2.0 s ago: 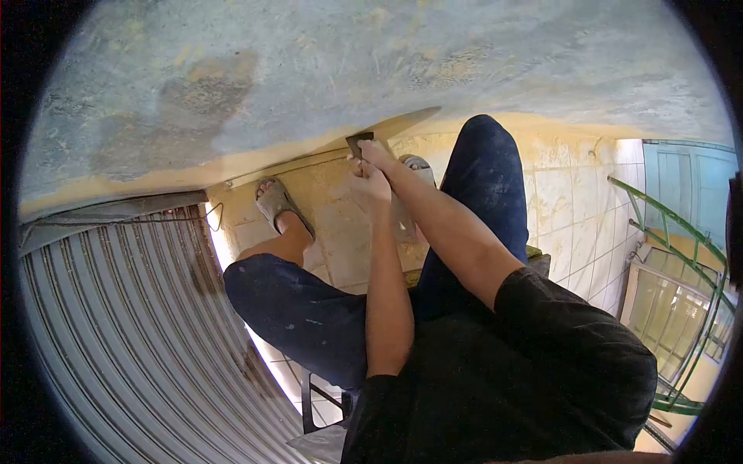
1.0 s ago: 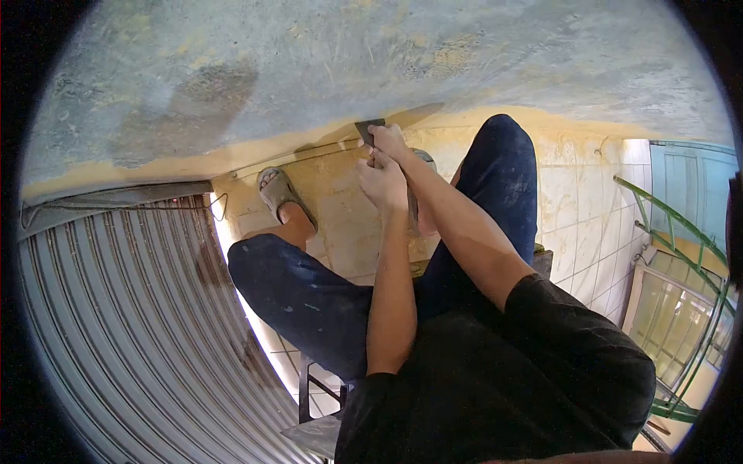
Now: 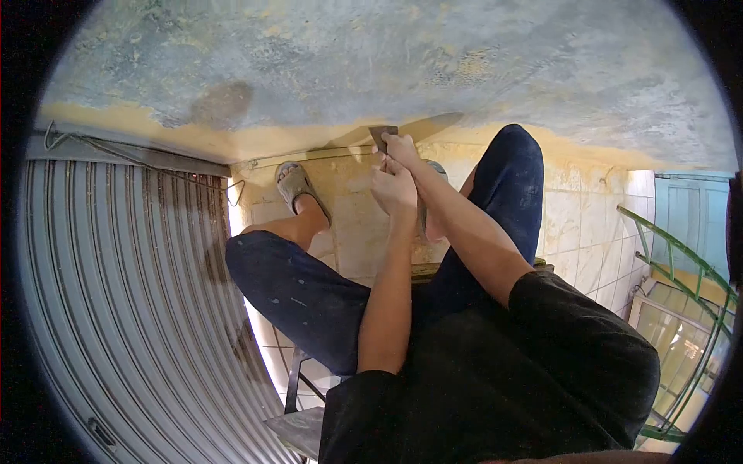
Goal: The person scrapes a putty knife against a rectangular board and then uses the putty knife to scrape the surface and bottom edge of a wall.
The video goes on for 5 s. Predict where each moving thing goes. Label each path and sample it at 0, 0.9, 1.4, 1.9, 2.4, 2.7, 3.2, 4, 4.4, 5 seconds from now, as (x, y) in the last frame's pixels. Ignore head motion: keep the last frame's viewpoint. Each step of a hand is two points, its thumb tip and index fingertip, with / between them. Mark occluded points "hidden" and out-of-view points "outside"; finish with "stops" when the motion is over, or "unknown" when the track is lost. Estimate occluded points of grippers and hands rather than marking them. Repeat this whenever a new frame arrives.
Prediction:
metal putty knife: (383, 140) (376, 141) (380, 146) (378, 134) (382, 157) (373, 139) (375, 132) (386, 133) (380, 138) (392, 147)
left hand: (391, 160)/(387, 169) (382, 150)/(378, 158) (388, 162)/(386, 173) (389, 147)/(383, 160) (387, 159)/(390, 170) (380, 157)/(379, 172) (381, 144)/(377, 154) (393, 153)/(391, 165) (386, 147)/(381, 160) (400, 166)/(401, 174)
right hand: (381, 132)/(379, 144) (372, 142)/(376, 147) (376, 153)/(380, 154) (374, 132)/(371, 137) (378, 155)/(378, 165) (370, 137)/(370, 149) (374, 123)/(370, 131) (384, 129)/(379, 136) (379, 134)/(377, 144) (388, 148)/(392, 151)

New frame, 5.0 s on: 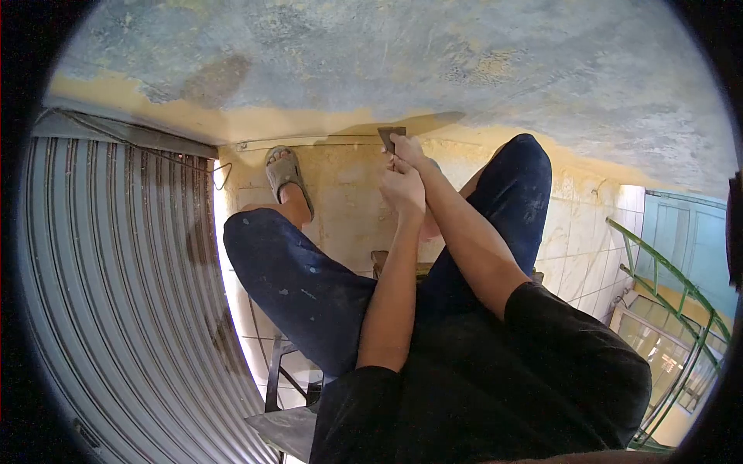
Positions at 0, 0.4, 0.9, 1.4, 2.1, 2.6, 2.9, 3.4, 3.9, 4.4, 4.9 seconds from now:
metal putty knife: (391, 140) (393, 129) (399, 151) (423, 126) (419, 125) (411, 128) (408, 146) (417, 129) (406, 132) (406, 149) (418, 129)
left hand: (400, 161)/(400, 169) (403, 145)/(397, 157) (405, 155)/(404, 158) (434, 148)/(423, 160) (433, 141)/(425, 152) (422, 140)/(416, 148) (414, 149)/(410, 164) (427, 150)/(420, 163) (416, 144)/(409, 153) (412, 160)/(414, 174) (432, 148)/(423, 161)
right hand: (387, 141)/(389, 144) (393, 120)/(387, 131) (396, 152)/(400, 159) (420, 117)/(413, 129) (417, 117)/(411, 128) (406, 125)/(404, 130) (401, 148)/(406, 150) (414, 126)/(408, 138) (401, 130)/(400, 140) (399, 153)/(399, 157) (414, 124)/(408, 134)

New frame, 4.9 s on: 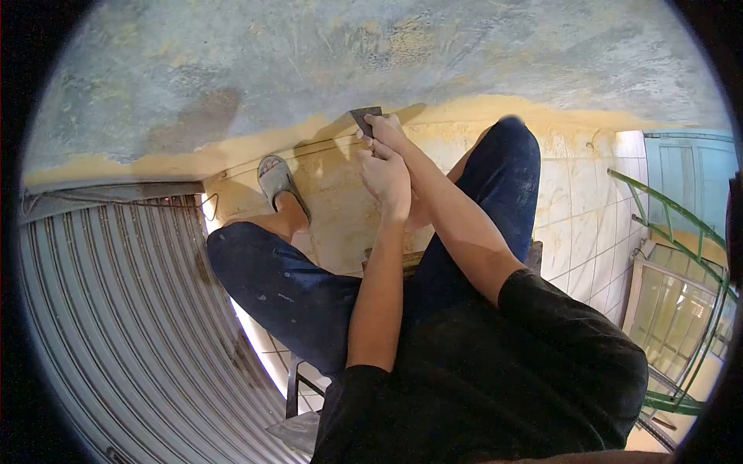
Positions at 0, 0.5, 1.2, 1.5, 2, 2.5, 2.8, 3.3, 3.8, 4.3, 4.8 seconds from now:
metal putty knife: (367, 123) (364, 131) (385, 119) (387, 117) (377, 139) (387, 133) (390, 120) (379, 126) (385, 147) (394, 121) (387, 127)
left hand: (378, 140)/(375, 154) (365, 141)/(366, 149) (395, 138)/(391, 150) (397, 134)/(394, 145) (378, 144)/(378, 159) (395, 150)/(388, 155) (400, 138)/(394, 148) (388, 132)/(386, 139) (390, 158)/(386, 165) (405, 137)/(399, 148) (391, 134)/(383, 143)
right hand: (367, 118)/(364, 129) (366, 126)/(364, 137) (383, 113)/(379, 122) (384, 114)/(379, 122) (372, 143)/(375, 145) (380, 130)/(380, 137) (385, 113)/(382, 125) (376, 127)/(374, 132) (377, 151)/(383, 151) (391, 116)/(387, 125) (381, 126)/(383, 128)

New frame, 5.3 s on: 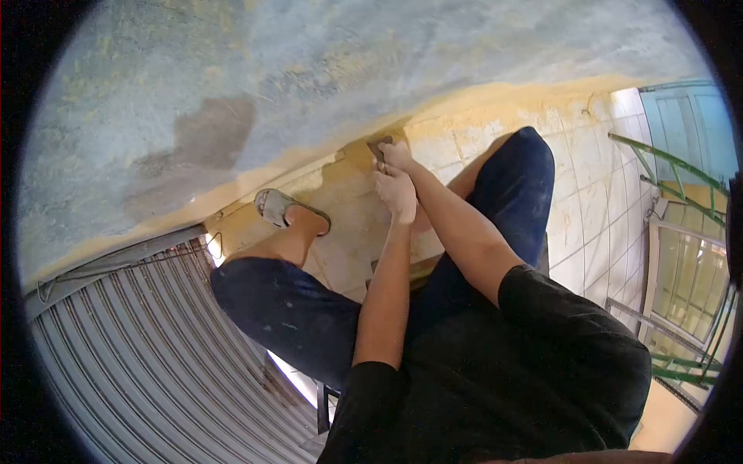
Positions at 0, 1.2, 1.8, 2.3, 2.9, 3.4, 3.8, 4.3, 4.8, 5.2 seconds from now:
metal putty knife: (380, 150) (371, 146) (399, 127) (392, 134) (386, 133) (382, 136) (380, 134) (402, 130) (397, 133) (397, 133)
left hand: (387, 165)/(383, 170) (374, 154)/(371, 162) (413, 147)/(408, 156) (399, 143)/(393, 148) (395, 147)/(392, 154) (397, 155)/(394, 161) (387, 144)/(383, 149) (414, 150)/(406, 152) (402, 138)/(397, 142) (410, 155)/(408, 164)
right hand: (381, 141)/(377, 155) (365, 146)/(367, 152) (396, 123)/(393, 136) (387, 132)/(388, 141) (385, 129)/(382, 140) (380, 132)/(380, 143) (379, 128)/(380, 141) (402, 128)/(399, 140) stops

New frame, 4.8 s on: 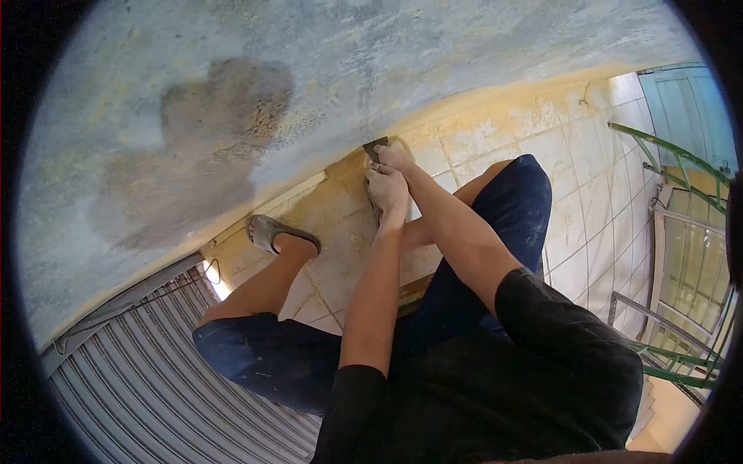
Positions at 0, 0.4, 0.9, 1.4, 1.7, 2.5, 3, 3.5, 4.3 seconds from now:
left hand: (379, 162)/(374, 165) (386, 182)/(386, 190) (378, 174)/(378, 181) (391, 175)/(389, 179) (398, 170)/(395, 173) (382, 163)/(378, 169) (384, 174)/(381, 173) (389, 168)/(383, 170) (394, 174)/(392, 181)
right hand: (376, 145)/(376, 154) (373, 154)/(371, 164) (369, 147)/(370, 157) (382, 146)/(381, 157) (386, 139)/(383, 152) (378, 146)/(381, 155) (378, 144)/(380, 149) (383, 143)/(385, 148) (388, 141)/(389, 145)

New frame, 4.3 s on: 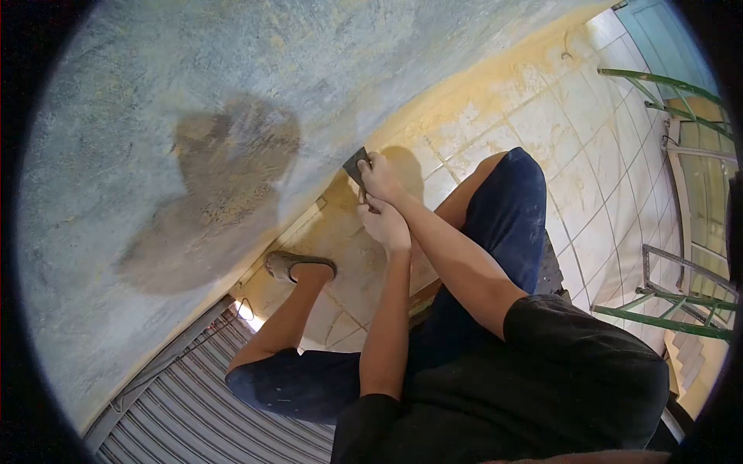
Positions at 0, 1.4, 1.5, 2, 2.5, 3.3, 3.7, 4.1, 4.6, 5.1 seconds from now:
metal putty knife: (359, 169) (341, 221) (337, 232) (406, 169) (400, 159) (391, 173) (326, 243) (299, 262) (274, 263) (279, 250)
left hand: (373, 196)/(376, 201) (345, 237)/(349, 248) (349, 257)/(350, 263) (281, 284)/(276, 276) (270, 281)/(262, 283) (267, 289)/(257, 286) (215, 319)/(213, 320) (207, 335)/(206, 332) (214, 356)/(211, 354) (219, 365)/(219, 366)
right hand: (363, 162)/(366, 164) (342, 233)/(346, 233) (337, 245)/(338, 250) (410, 173)/(410, 178) (395, 154)/(393, 164) (390, 174)/(387, 177) (337, 255)/(334, 239) (295, 269)/(292, 254) (287, 274)/(294, 267) (292, 260)/(289, 247)

